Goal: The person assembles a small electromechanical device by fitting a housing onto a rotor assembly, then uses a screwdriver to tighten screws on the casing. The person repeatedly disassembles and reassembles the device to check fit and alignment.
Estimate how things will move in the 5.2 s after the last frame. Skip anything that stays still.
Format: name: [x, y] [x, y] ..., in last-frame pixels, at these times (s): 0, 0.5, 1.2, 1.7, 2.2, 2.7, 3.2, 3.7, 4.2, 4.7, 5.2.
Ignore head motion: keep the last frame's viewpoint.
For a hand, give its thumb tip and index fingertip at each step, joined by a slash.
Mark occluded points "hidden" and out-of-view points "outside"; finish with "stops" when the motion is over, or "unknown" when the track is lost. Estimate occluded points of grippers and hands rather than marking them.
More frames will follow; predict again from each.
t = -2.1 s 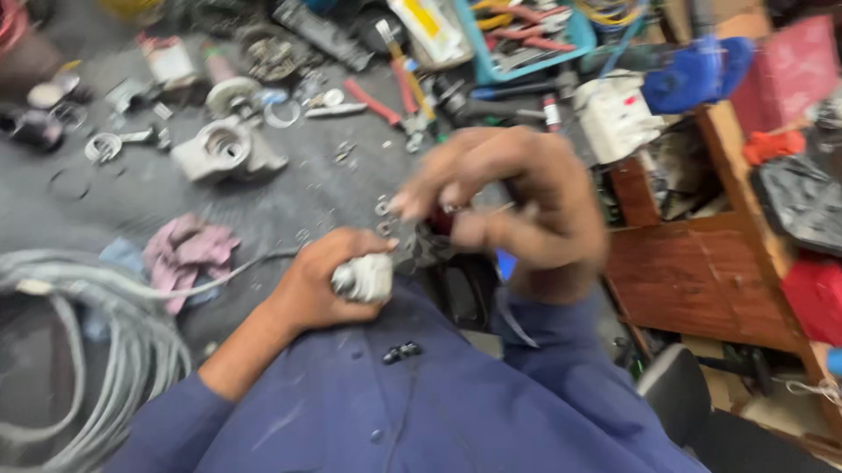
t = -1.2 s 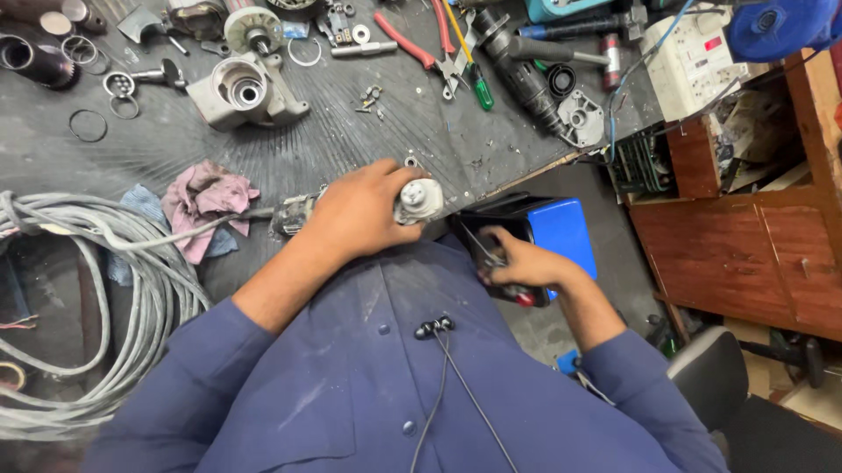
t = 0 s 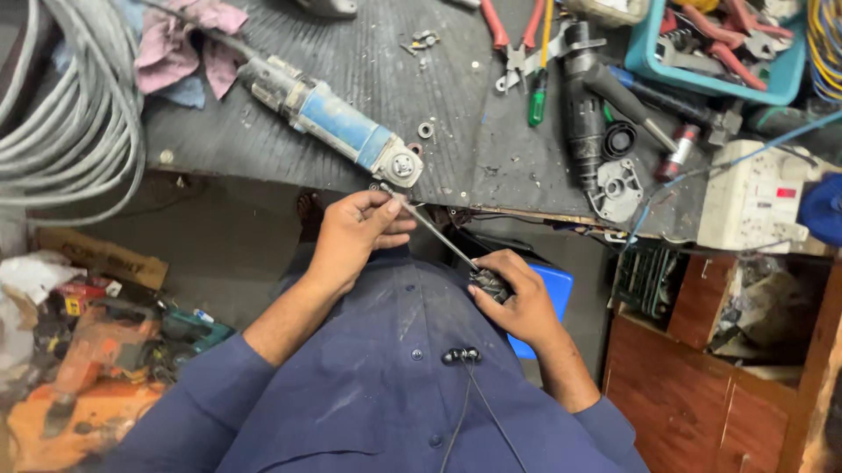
long screwdriver with black handle: [458, 254] [464, 258] [464, 252] [461, 251] [461, 249] [462, 249] [461, 249] [469, 245] [472, 240] [466, 237] [459, 237]
left hand: [397, 196]/[407, 197] [396, 184]/[399, 186] [390, 178]/[393, 183] [375, 169]/[376, 177] [369, 186]/[381, 166] [367, 179]/[370, 170] [371, 182]/[364, 165] [399, 174]/[408, 189] [452, 188]/[471, 193] [356, 184]/[363, 130] [355, 171]/[386, 106]
right hand: [473, 291]/[478, 264] [475, 294]/[480, 265] [478, 292]/[483, 260] [475, 293]/[483, 260] [480, 288]/[497, 259] [484, 286]/[501, 260] [482, 290]/[501, 261] [495, 283]/[502, 257] [513, 270]/[502, 255] [504, 272]/[509, 251] [492, 286]/[492, 264]

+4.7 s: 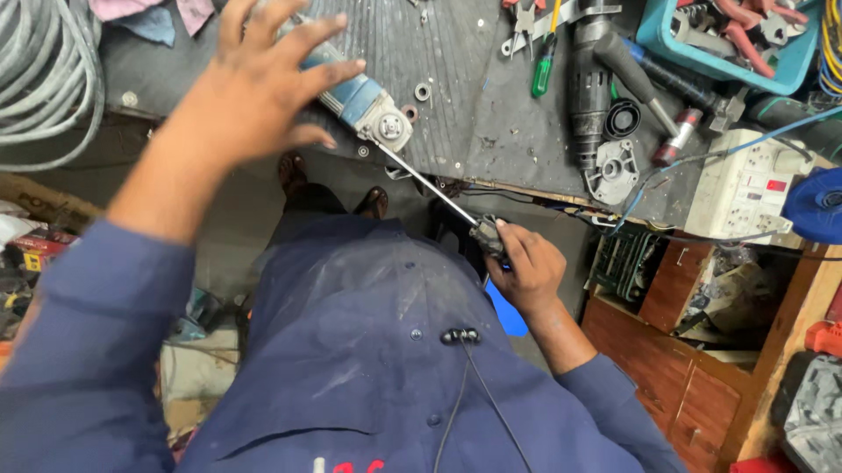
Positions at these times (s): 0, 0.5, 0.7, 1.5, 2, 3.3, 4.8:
blue and grey angle grinder: [318, 72] [308, 54] [308, 51] [302, 38] [313, 38] [285, 35] [286, 34]
long screwdriver with black handle: [455, 208] [448, 207] [447, 203] [440, 198] [439, 199] [443, 186] [421, 194]
left hand: [343, 141]/[354, 80] [342, 128]/[380, 56] [354, 131]/[384, 58] [357, 122]/[392, 41] [366, 123]/[397, 37] [348, 119]/[382, 25] [358, 117]/[403, 31]
right hand: [491, 246]/[499, 224] [478, 259]/[479, 237] [474, 252]/[490, 227] [473, 239]/[471, 217] [461, 245]/[463, 221] [462, 234]/[479, 211] [450, 237]/[443, 224]

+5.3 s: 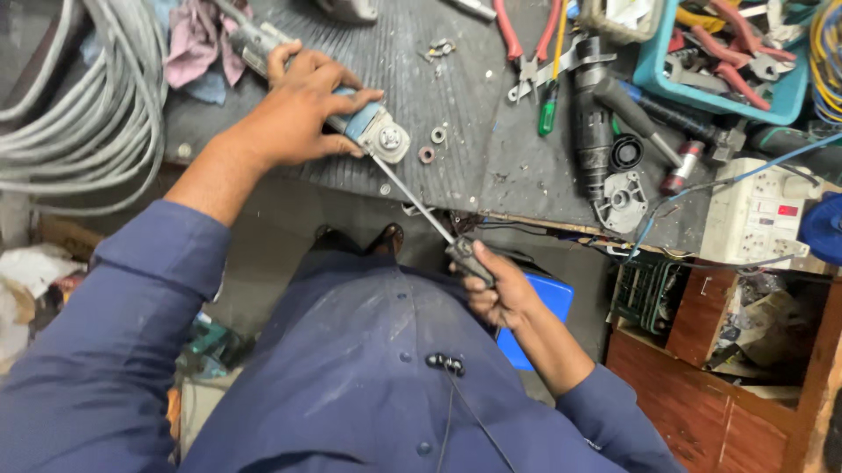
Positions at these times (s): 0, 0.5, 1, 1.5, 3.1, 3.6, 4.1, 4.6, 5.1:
long screwdriver with black handle: [438, 226] [443, 222] [442, 226] [439, 219] [508, 224] [517, 221] [490, 217] [462, 201] [452, 211]
left hand: [368, 157]/[398, 93] [365, 159]/[391, 99] [365, 160]/[392, 95] [364, 155]/[378, 86] unknown
right hand: [459, 269]/[466, 248] [463, 265]/[484, 240] [470, 261]/[470, 274] [456, 257]/[474, 231] [512, 260]/[511, 249] [517, 262]/[513, 252] [498, 258]/[501, 245] [469, 244]/[473, 231] [461, 253]/[468, 237]

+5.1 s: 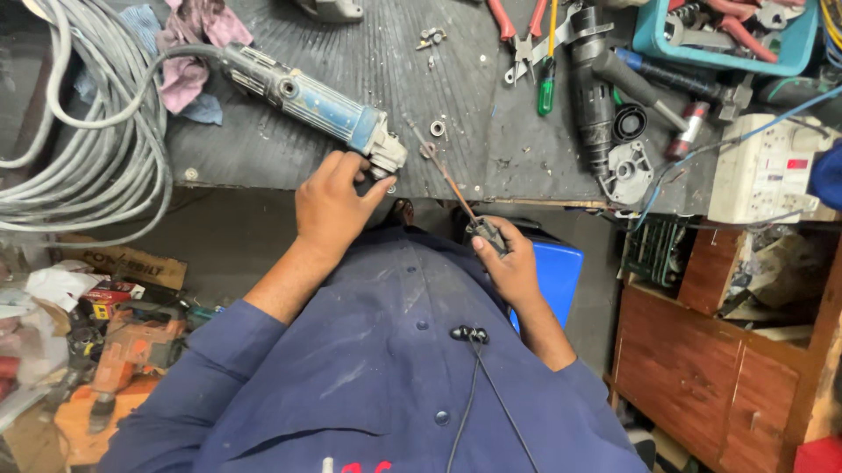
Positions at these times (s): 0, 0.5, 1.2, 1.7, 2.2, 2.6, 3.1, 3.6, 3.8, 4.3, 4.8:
long screwdriver with black handle: [462, 201] [472, 213] [473, 215] [472, 210] [472, 210] [469, 204] [473, 208] [467, 212] [464, 209] [464, 206] [467, 199]
small metal screw: hidden [365, 181] [390, 181] [397, 163] [395, 159] hidden hidden hidden hidden hidden hidden
left hand: [402, 170]/[371, 158] [377, 171]/[381, 157] [384, 165]/[392, 159] [395, 149]/[396, 154] [397, 140]/[389, 157] [433, 172]/[432, 187] [471, 169]/[480, 171] [455, 198]/[452, 202] [385, 171]/[371, 131] [361, 155]/[369, 99] [380, 153]/[385, 92]
right hand: [475, 241]/[479, 224] [500, 245]/[499, 216] [505, 243]/[503, 210] [501, 245]/[517, 220] [503, 245]/[515, 222] [500, 236]/[510, 211] [508, 248]/[519, 214] [509, 256]/[507, 231] [500, 248]/[514, 219] [499, 245]/[511, 214] [499, 233]/[512, 210]

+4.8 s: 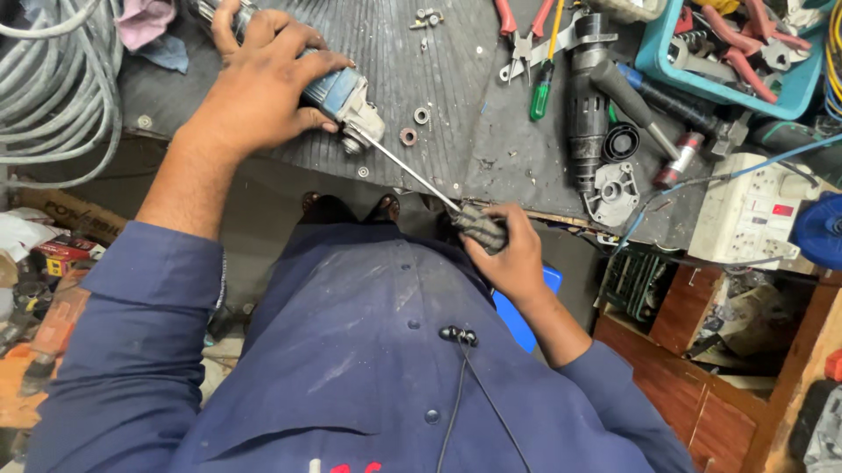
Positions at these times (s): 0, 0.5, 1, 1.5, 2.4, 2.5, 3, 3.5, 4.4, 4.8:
left hand: [347, 128]/[358, 59] [345, 126]/[361, 54] [344, 126]/[360, 48] [342, 121]/[354, 52] [345, 121]/[354, 50] [344, 119]/[354, 49] [351, 117]/[359, 43] [332, 117]/[337, 47] [352, 104]/[352, 39] [341, 105]/[344, 37]
right hand: [469, 236]/[485, 214] [475, 227]/[493, 210] [473, 235]/[491, 210] [469, 233]/[488, 209] [471, 227]/[478, 217] [475, 224]/[493, 205] [462, 240]/[479, 212] [458, 245]/[470, 213] [477, 218]/[494, 193] [460, 224]/[469, 206]

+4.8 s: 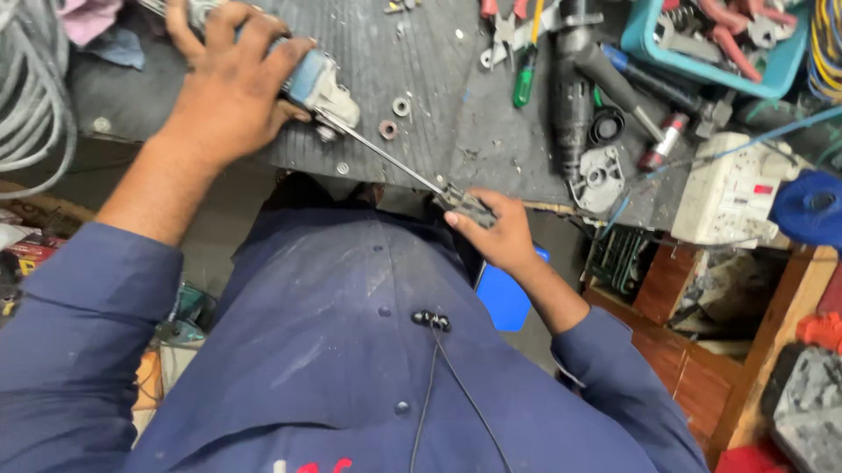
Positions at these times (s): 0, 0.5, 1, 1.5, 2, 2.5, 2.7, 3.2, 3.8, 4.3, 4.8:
blue and grey angle grinder: [267, 55] [245, 45] [245, 45] [250, 51] [250, 90] stops
long screwdriver with black handle: [424, 181] [487, 188] [477, 191] [471, 173] [463, 180] [445, 193] [432, 211] [413, 210] [391, 255] [407, 237] [412, 230]
small metal screw: hidden hidden hidden [294, 47] [279, 91] [264, 102] [277, 172] [276, 166] [249, 201] [287, 175] [307, 162]
right hand: [448, 219]/[456, 199] [491, 232]/[499, 216] [482, 233]/[495, 220] [479, 218]/[492, 205] [473, 223]/[488, 207] [466, 236]/[484, 212] [458, 244]/[473, 215] [443, 248]/[459, 218] [417, 295]/[438, 272] [429, 281]/[452, 260] [443, 271]/[457, 249]

